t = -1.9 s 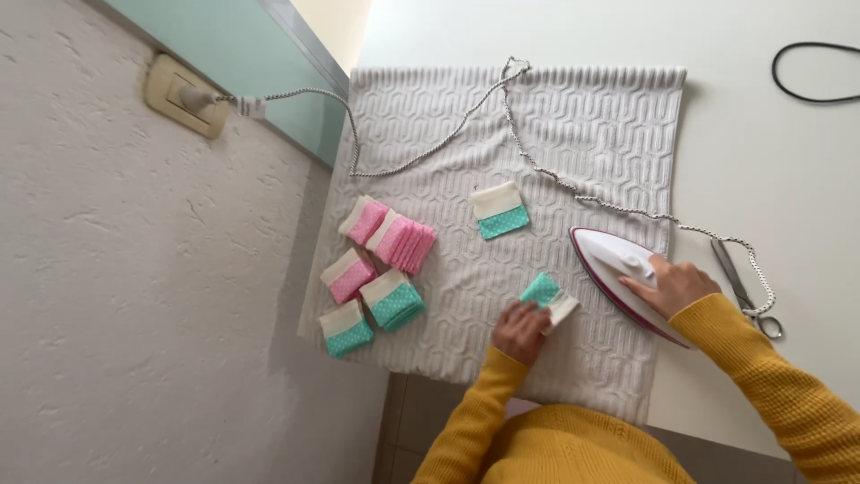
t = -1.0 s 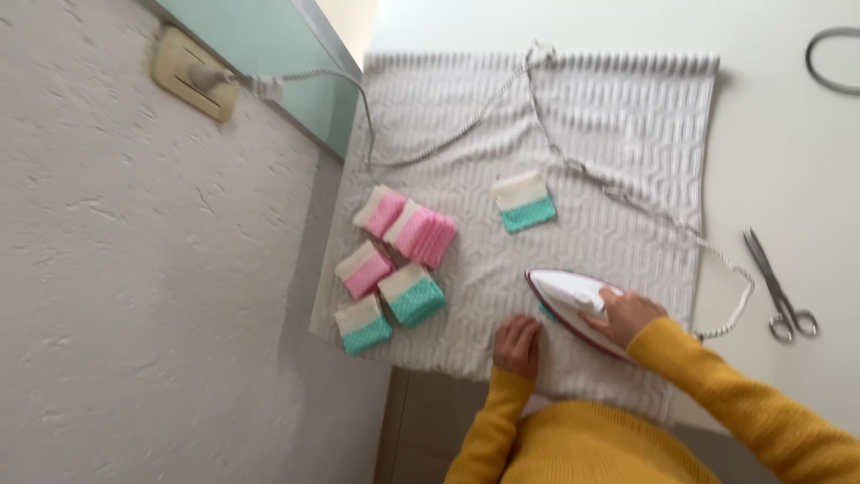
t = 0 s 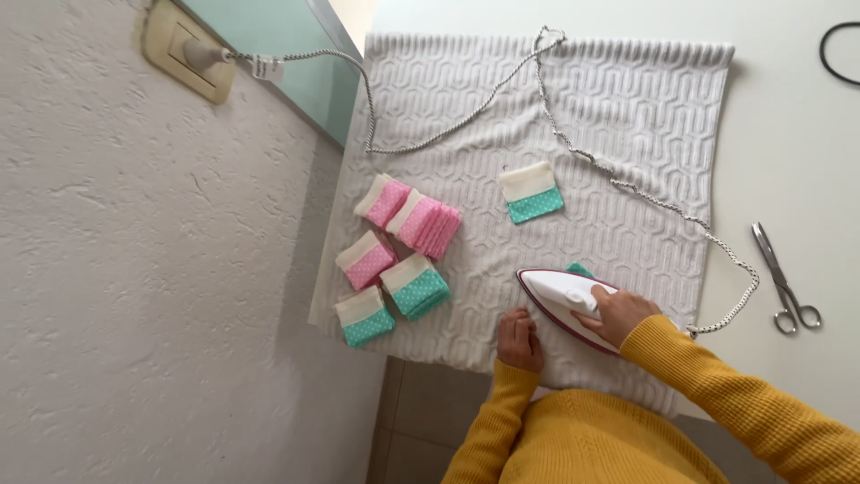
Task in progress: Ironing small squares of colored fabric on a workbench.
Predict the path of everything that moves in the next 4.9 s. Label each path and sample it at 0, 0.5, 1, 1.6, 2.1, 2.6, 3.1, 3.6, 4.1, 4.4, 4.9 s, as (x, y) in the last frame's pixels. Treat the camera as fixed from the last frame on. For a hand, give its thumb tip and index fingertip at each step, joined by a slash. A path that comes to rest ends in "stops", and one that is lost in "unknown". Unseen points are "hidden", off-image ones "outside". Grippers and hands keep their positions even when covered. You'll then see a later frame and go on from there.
white and magenta iron: (575, 305) (585, 312) (602, 303) (611, 299) (600, 298) (581, 301) (578, 311) (596, 304) (659, 288) (665, 286) (675, 279)
teal and cream fabric square: (578, 274) (578, 274) (578, 274) (578, 274) (578, 274) (578, 274) (578, 274) (578, 274) (578, 274) (578, 274) (713, 249)
left hand: (524, 330)/(530, 325) (518, 327)/(524, 328) (542, 330)/(550, 302) (548, 328)/(546, 303) (547, 327)/(547, 303) (534, 323)/(526, 301) (529, 321)/(521, 299) (528, 311)/(522, 296) (558, 296)/(544, 290) (562, 291)/(550, 287) (593, 276)/(601, 273)
right hand: (579, 320)/(604, 303) (584, 322)/(608, 307) (601, 302)/(624, 293) (609, 300)/(630, 282) (600, 294)/(623, 288) (581, 316)/(607, 302) (582, 324)/(603, 308) (595, 310)/(616, 298) (660, 284)/(685, 274) (669, 283)/(691, 270) (679, 277)/(705, 267)

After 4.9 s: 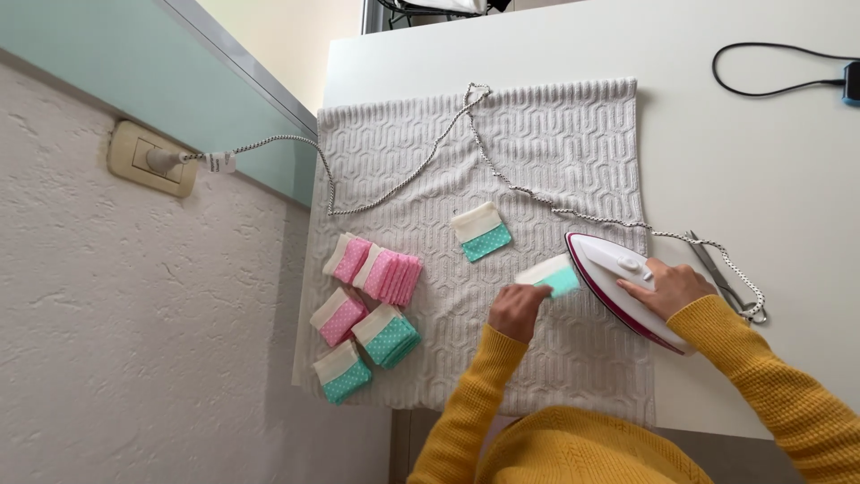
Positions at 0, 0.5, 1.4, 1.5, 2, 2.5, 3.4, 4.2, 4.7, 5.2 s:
white and magenta iron: (622, 284) (557, 320) (547, 321) (559, 332) (543, 309) (545, 326) (593, 278) (606, 268) (604, 272) (604, 281)
teal and cream fabric square: (550, 278) (495, 297) (495, 297) (495, 297) (495, 297) (495, 297) (548, 303) (475, 223) stops
teal and cream fabric square: (386, 333) (386, 333) (386, 333) (386, 333) (386, 333) (386, 333) (386, 333) (386, 333) (384, 326) (453, 294)
left hand: (542, 294)/(547, 290) (488, 341)/(498, 332) (474, 348)/(479, 332) (474, 346)/(479, 331) (475, 348)/(478, 330) (468, 305)/(465, 294) (533, 285)/(525, 283) (426, 292)/(420, 286) (393, 342)/(390, 326) (457, 307)/(459, 298)
right hand: (622, 282)/(648, 268) (552, 330)/(575, 311) (546, 333)/(566, 317) (556, 339)/(577, 320) (541, 315)/(561, 301) (541, 336)/(563, 320) (591, 274)/(617, 269) (600, 266)/(632, 257) (602, 269)/(630, 257) (596, 273)/(626, 259)

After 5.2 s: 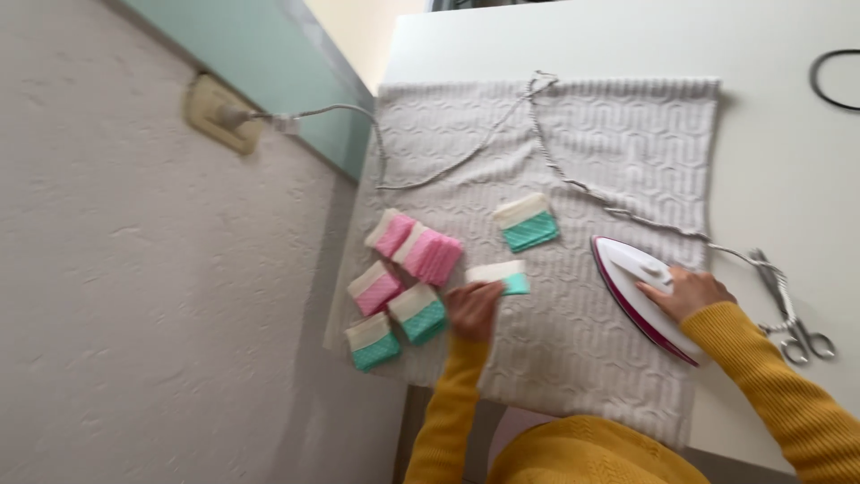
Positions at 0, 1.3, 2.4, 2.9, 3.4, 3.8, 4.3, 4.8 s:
white and magenta iron: (645, 293) (588, 331) (575, 323) (593, 321) (572, 312) (575, 329) (574, 318) (596, 317)
teal and cream fabric square: (499, 278) (535, 268) stops
left hand: (496, 294)/(500, 286) (535, 329)/(522, 299) (526, 339)/(514, 304) (530, 333)/(519, 299) (530, 334)/(521, 300) (528, 335)/(517, 302) (530, 333)/(518, 299) (537, 305)/(536, 291)
right hand: (639, 283)/(671, 273) (581, 331)/(608, 318) (574, 325)/(601, 322) (590, 322)/(616, 319) (566, 310)/(593, 308) (568, 324)/(594, 317) (571, 323)/(601, 318) (596, 315)/(621, 312)

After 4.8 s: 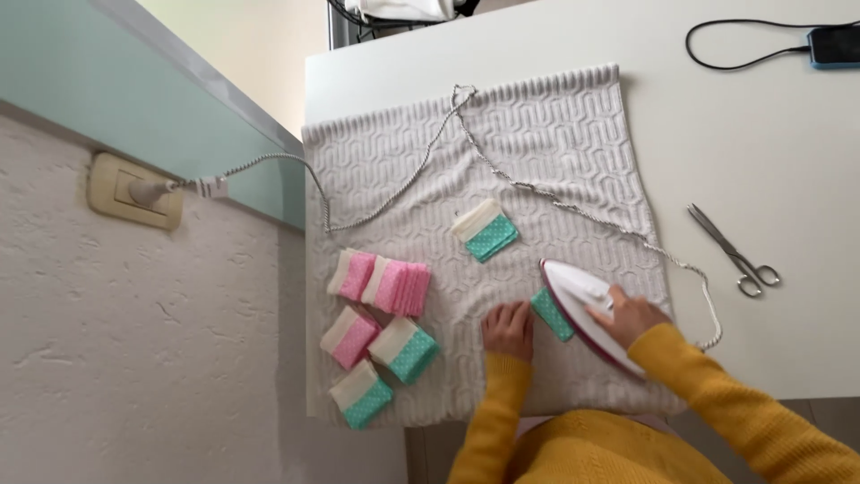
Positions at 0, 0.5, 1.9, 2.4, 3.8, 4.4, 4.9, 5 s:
white and magenta iron: (590, 309) (644, 291) (571, 301) (567, 308) (593, 307) (571, 310) (558, 307) (570, 319)
teal and cream fabric square: (554, 312) (614, 295) hidden (558, 268) stops
left hand: (532, 314)/(527, 300) (564, 293)/(548, 289) (527, 329)/(530, 329) (518, 329)/(524, 328) stops
right hand: (590, 308)/(612, 298) (641, 284)/(662, 275) (563, 305)/(584, 292) (567, 318)/(585, 305) (590, 302)/(610, 294) (568, 309)/(586, 294) (561, 315)/(584, 304) (568, 320)/(586, 308)

